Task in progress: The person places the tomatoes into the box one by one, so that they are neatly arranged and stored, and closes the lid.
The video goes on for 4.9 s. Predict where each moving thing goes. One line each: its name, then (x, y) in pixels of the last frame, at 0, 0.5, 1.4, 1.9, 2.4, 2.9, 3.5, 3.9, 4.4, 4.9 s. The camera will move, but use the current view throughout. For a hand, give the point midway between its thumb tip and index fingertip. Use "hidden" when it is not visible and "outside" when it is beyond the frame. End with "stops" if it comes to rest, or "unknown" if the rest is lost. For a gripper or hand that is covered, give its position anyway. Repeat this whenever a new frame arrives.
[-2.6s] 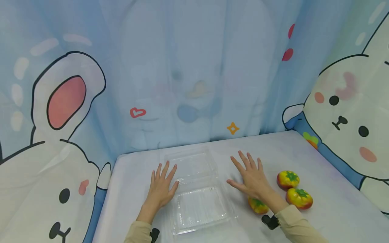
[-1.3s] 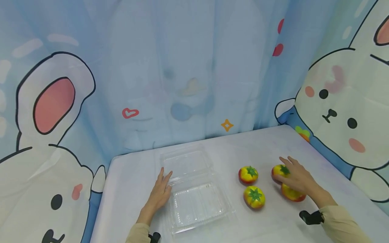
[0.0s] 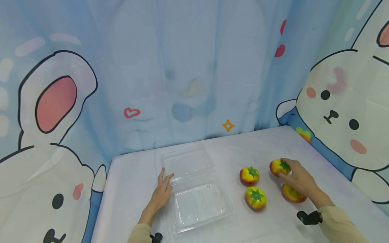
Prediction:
yellow-red tomato: (280, 167) (264, 158) (234, 158) (209, 168) (197, 177) (192, 187) (188, 193) stops
right hand: (286, 166) (272, 158) (243, 157) (218, 167) (207, 176) (201, 185) (197, 191) (197, 190) (220, 172) (271, 171)

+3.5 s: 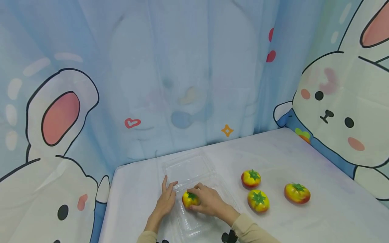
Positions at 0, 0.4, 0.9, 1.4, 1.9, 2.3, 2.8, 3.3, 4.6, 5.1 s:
yellow-red tomato: (297, 193) (297, 193) (297, 193) (297, 193) (296, 193) (297, 193) (296, 193) (285, 183) (225, 177) (214, 184)
right hand: (199, 197) (200, 196) (221, 177) (271, 173) (303, 185) (305, 190) (303, 189) (292, 181) (235, 173) (224, 179)

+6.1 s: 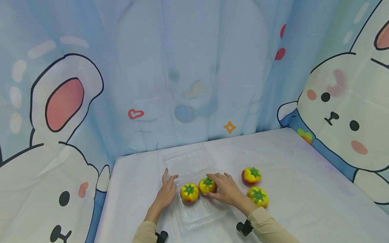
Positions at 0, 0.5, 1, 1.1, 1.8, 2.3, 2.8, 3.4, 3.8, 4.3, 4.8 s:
yellow-red tomato: (252, 176) (252, 176) (252, 176) (252, 176) (252, 176) (251, 176) (250, 176) (242, 171) (226, 182) (206, 197) (200, 205)
right hand: (218, 183) (219, 181) (235, 164) (241, 163) (261, 167) (258, 171) (257, 171) (249, 167) (232, 179) (213, 192) (207, 201)

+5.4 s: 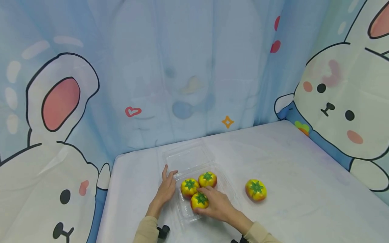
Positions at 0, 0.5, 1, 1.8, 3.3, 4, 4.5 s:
yellow-red tomato: (256, 190) (256, 190) (256, 190) (256, 190) (245, 177) (224, 182) (220, 187)
right hand: (207, 198) (206, 197) (226, 175) (263, 178) (253, 174) (233, 179) (229, 183)

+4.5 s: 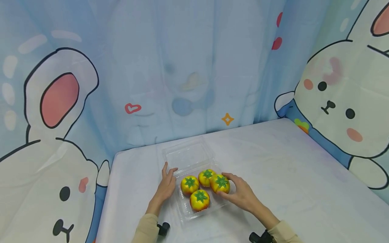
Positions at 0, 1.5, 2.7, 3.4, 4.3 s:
yellow-red tomato: (220, 184) (219, 192) stops
left hand: (187, 172) (187, 172) (169, 138) stops
right hand: (229, 180) (229, 189) (241, 180) stops

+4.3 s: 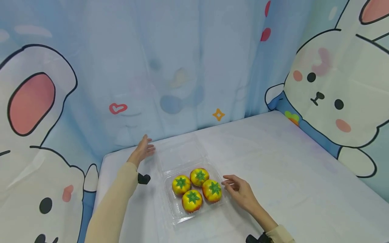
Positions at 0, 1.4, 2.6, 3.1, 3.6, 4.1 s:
left hand: (161, 137) (157, 130) (156, 136) (155, 140) (154, 141) (155, 144)

